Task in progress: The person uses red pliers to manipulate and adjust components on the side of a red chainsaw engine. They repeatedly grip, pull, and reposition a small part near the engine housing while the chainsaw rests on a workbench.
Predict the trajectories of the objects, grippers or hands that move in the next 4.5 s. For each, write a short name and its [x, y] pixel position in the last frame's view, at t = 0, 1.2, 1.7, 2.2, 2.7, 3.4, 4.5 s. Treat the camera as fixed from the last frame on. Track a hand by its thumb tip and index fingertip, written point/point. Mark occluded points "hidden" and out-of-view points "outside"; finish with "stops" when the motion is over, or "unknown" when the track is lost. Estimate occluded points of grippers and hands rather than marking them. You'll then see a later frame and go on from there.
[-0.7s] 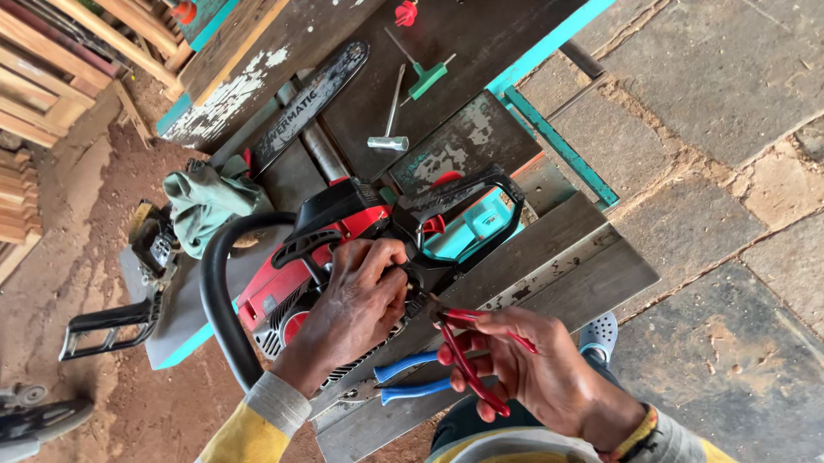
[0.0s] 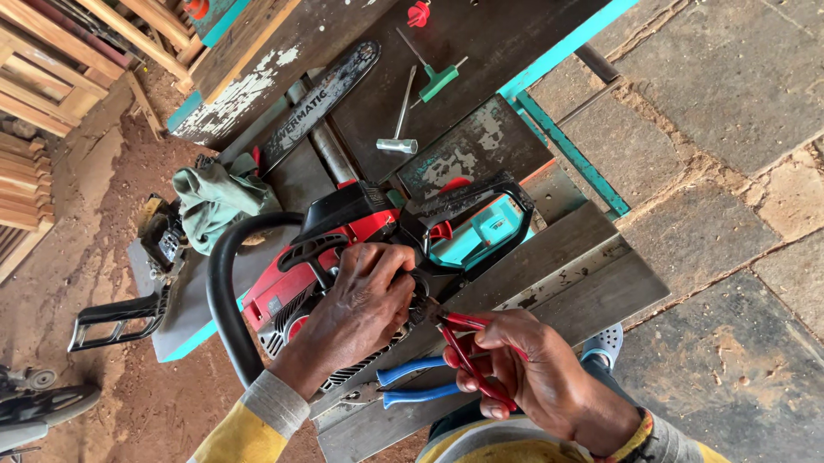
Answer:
red-handled needle-nose pliers: [466, 342] [462, 311] [446, 278] [420, 276] [421, 288] [429, 273] [513, 134]
left hand: [404, 316]/[402, 295] [369, 327]/[372, 306] [378, 319]/[335, 267] [424, 311]/[418, 242] [426, 370]/[404, 238] [382, 254]/[396, 249] [476, 282]/[438, 298]
right hand: [484, 336]/[451, 337] [479, 296]/[447, 309] [437, 257]/[447, 279] [406, 239]/[407, 276] [419, 234]/[417, 287] [435, 234]/[426, 270] [565, 171]/[552, 161]

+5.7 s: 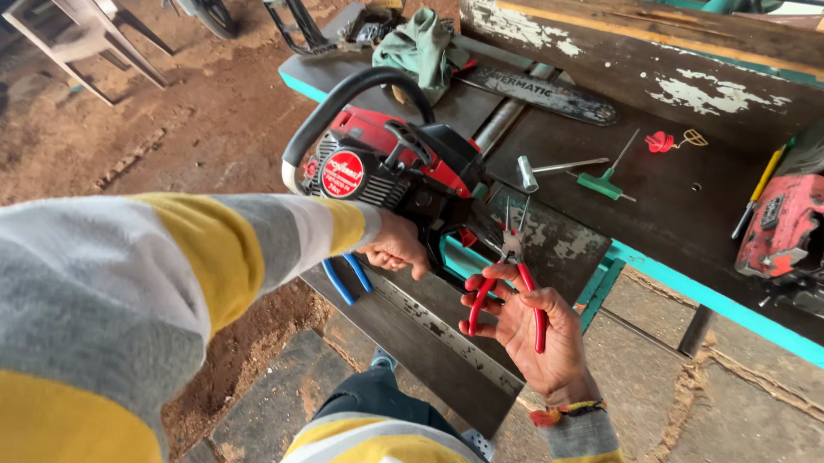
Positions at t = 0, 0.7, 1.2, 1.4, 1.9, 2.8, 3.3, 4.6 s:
red-handled needle-nose pliers: [510, 273] [507, 292] [518, 299] [528, 306] [522, 297] [504, 282] [505, 279] [472, 275]
left hand: [421, 279]/[406, 264] [415, 273]/[405, 266] [391, 257]/[387, 244] [386, 248]/[396, 242] [399, 261]/[402, 235] [396, 273]/[382, 266] [387, 271]/[372, 270] [397, 287]/[406, 278]
right hand: [531, 293]/[488, 275] [523, 311]/[483, 298] [530, 319]/[494, 306] [544, 320]/[504, 311] [538, 311]/[497, 307] [519, 294]/[482, 294] [530, 287]/[483, 293] [502, 252]/[455, 297]

